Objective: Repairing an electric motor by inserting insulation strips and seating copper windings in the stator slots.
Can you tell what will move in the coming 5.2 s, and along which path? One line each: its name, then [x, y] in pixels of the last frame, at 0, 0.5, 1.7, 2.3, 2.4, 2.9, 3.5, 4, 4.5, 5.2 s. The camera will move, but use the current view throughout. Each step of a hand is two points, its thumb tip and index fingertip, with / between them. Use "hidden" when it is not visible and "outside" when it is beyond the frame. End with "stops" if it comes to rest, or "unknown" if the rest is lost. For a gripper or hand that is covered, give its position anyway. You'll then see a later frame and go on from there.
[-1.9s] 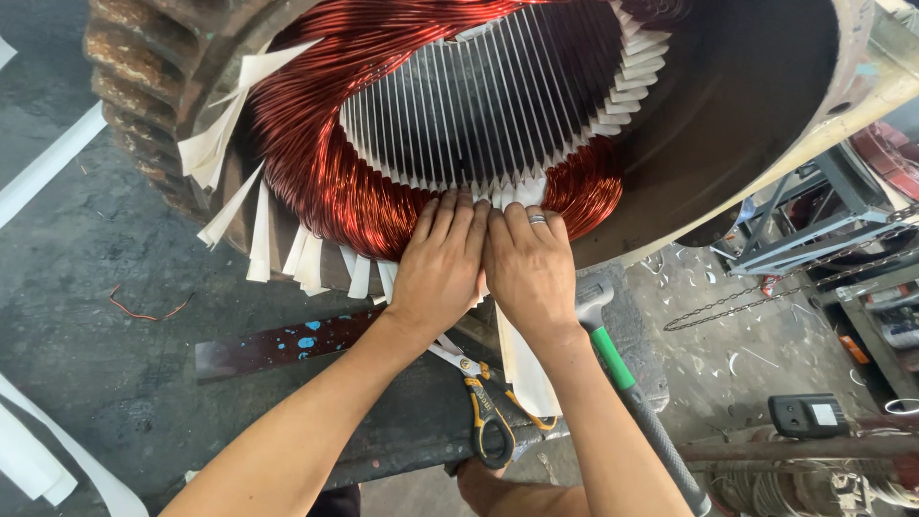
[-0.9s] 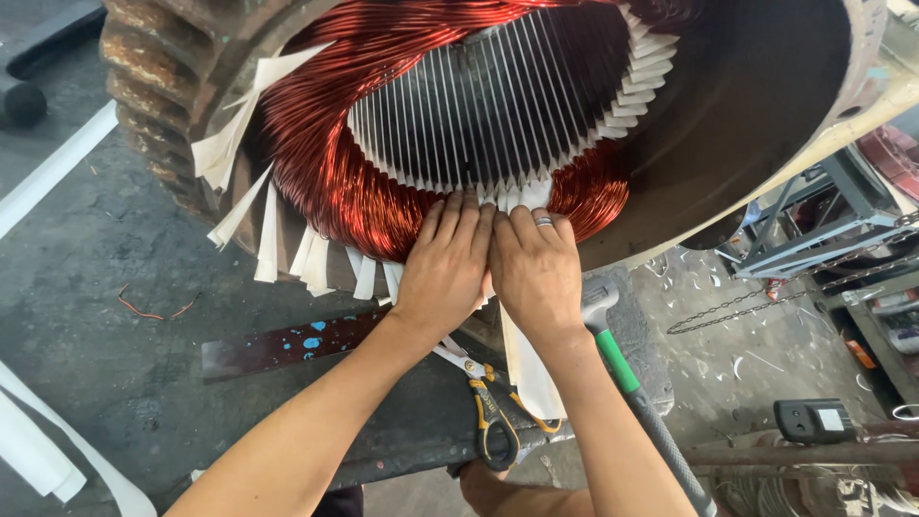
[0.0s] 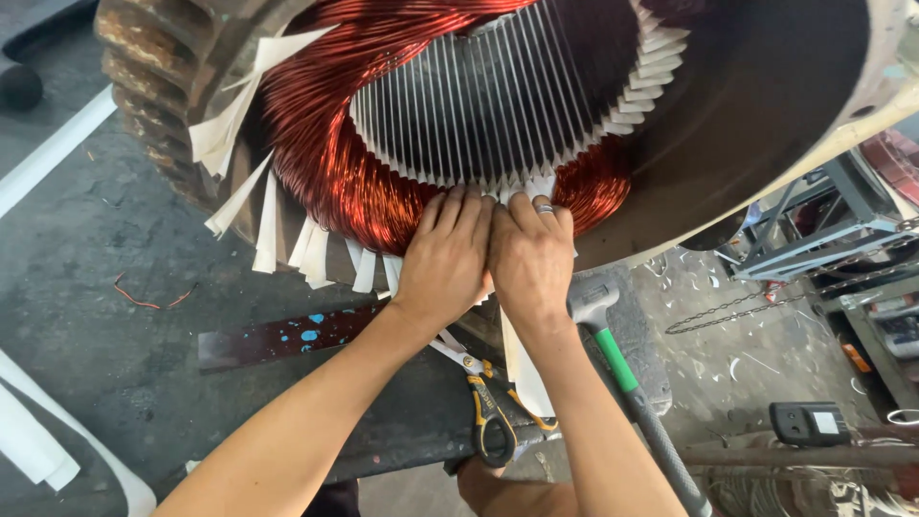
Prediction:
left hand: [475, 242]/[491, 199] [487, 248]/[495, 211] [492, 242]/[492, 201] [488, 251]/[500, 206] [489, 259]/[499, 208] [387, 339]/[403, 317] [385, 311]/[416, 281] [487, 272]/[506, 221] [471, 257]/[499, 220] [468, 264]/[495, 221]
right hand: [499, 214]/[495, 224] [505, 229]/[504, 240] [502, 218]/[498, 228] [508, 236]/[503, 235] [505, 238]/[503, 233] [591, 264]/[587, 246] [538, 256]/[551, 227] [524, 245]/[535, 228] [520, 238]/[515, 229] [513, 236]/[509, 225]

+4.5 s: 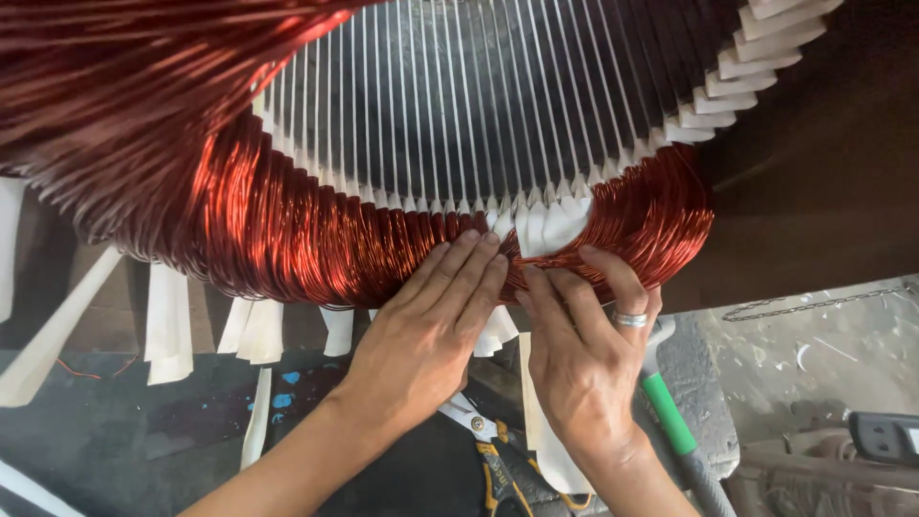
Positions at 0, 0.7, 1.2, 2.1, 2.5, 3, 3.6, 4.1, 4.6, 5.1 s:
left hand: [467, 305]/[502, 260] [464, 312]/[498, 259] [472, 308]/[502, 258] [482, 331]/[483, 212] [488, 330]/[474, 219] [496, 319]/[473, 220] [495, 317]/[474, 227] [482, 305]/[502, 255] [505, 291]/[508, 261] [513, 306]/[501, 265]
right hand: [530, 288]/[525, 271] [520, 287]/[516, 269] [513, 286]/[521, 265] [519, 284]/[528, 268] [520, 285]/[528, 267] [527, 280]/[526, 271] [525, 279]/[522, 270] [530, 280]/[523, 267] [609, 246]/[599, 248] [491, 207]/[524, 194]

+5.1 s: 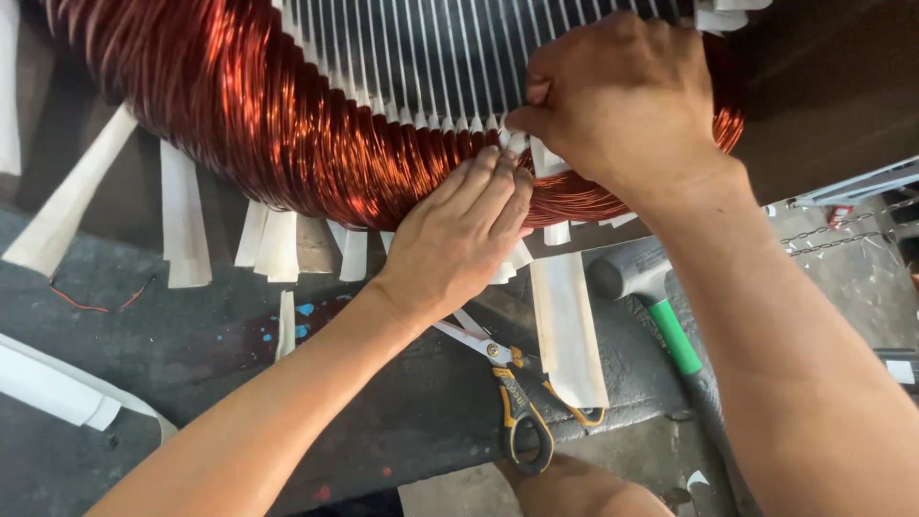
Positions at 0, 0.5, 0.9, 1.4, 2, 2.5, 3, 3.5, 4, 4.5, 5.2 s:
left hand: [534, 219]/[523, 175] [530, 214]/[523, 176] [531, 213]/[527, 180] [522, 206]/[533, 173] [523, 210]/[528, 172] [519, 206]/[536, 169] stops
right hand: [509, 118]/[545, 100] [523, 87]/[556, 94] [524, 108]/[554, 100] [520, 113]/[526, 108] [535, 172]/[571, 207] [564, 185]/[549, 179] [572, 186]/[555, 181] [566, 187]/[544, 188] [547, 201]/[548, 215] [536, 200]/[531, 184] [552, 191]/[541, 183]

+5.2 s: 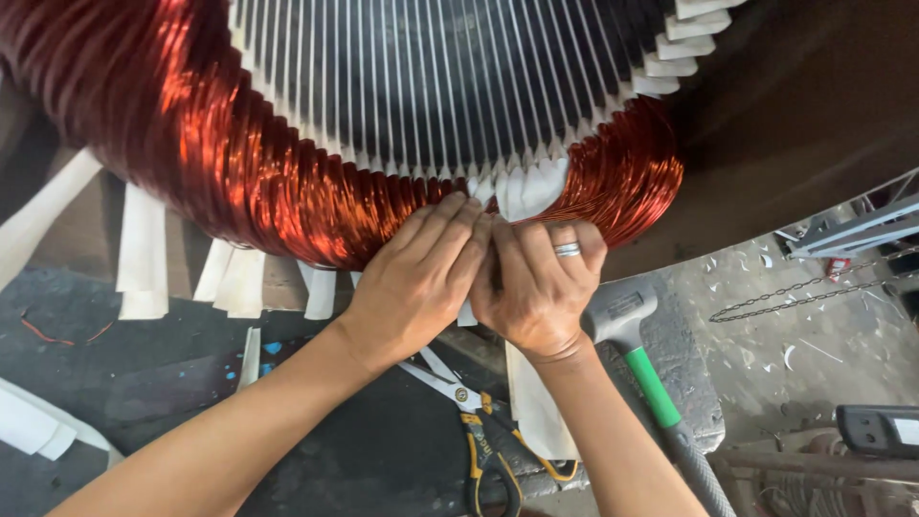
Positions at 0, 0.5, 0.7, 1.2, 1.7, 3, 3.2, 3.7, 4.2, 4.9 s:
left hand: [473, 250]/[486, 220] [476, 248]/[491, 218] [479, 254]/[491, 219] [487, 245]/[482, 201] [469, 239]/[484, 193] [463, 253]/[469, 206] [458, 252]/[464, 203] [518, 347]/[546, 301] [567, 265]/[539, 237] [584, 254]/[537, 245]
right hand: [501, 238]/[493, 231] [517, 244]/[503, 226] [518, 246]/[503, 224] [519, 239]/[507, 221] [511, 242]/[505, 220] [480, 230]/[475, 218] [478, 232]/[478, 214] [582, 263]/[560, 226] [573, 265]/[594, 219] [593, 258]/[620, 211]

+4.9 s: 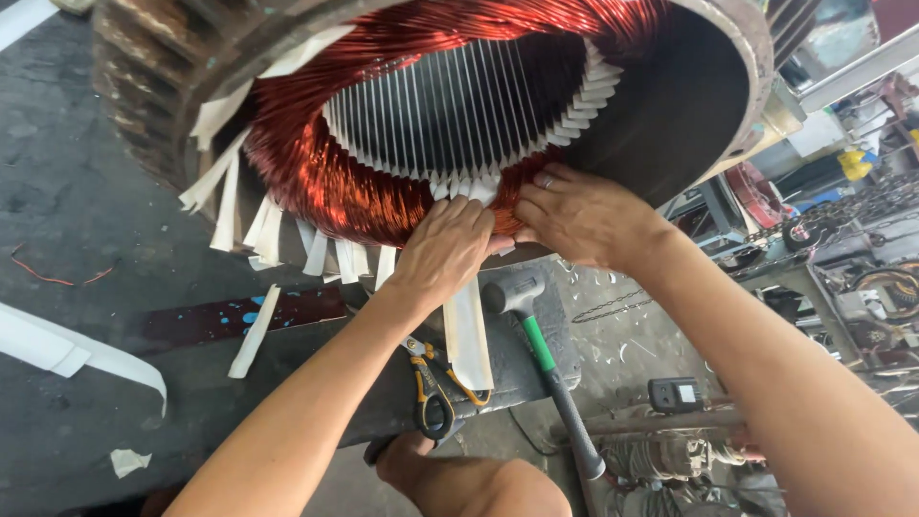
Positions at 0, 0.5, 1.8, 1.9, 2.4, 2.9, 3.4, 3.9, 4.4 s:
left hand: [509, 239]/[477, 232] [504, 250]/[477, 228] [519, 230]/[485, 199] [526, 232]/[481, 207] [460, 263]/[445, 210] [457, 233]/[451, 216] [449, 225]/[454, 221] [450, 230]/[452, 217] [448, 234]/[456, 224]
right hand: [516, 241]/[533, 213] [520, 231]/[526, 218] [541, 215]/[549, 220] [539, 216]/[544, 221] [516, 231]/[543, 220] [503, 226]/[543, 227] [502, 236]/[526, 213] [440, 183]/[443, 165] [438, 183]/[445, 168]

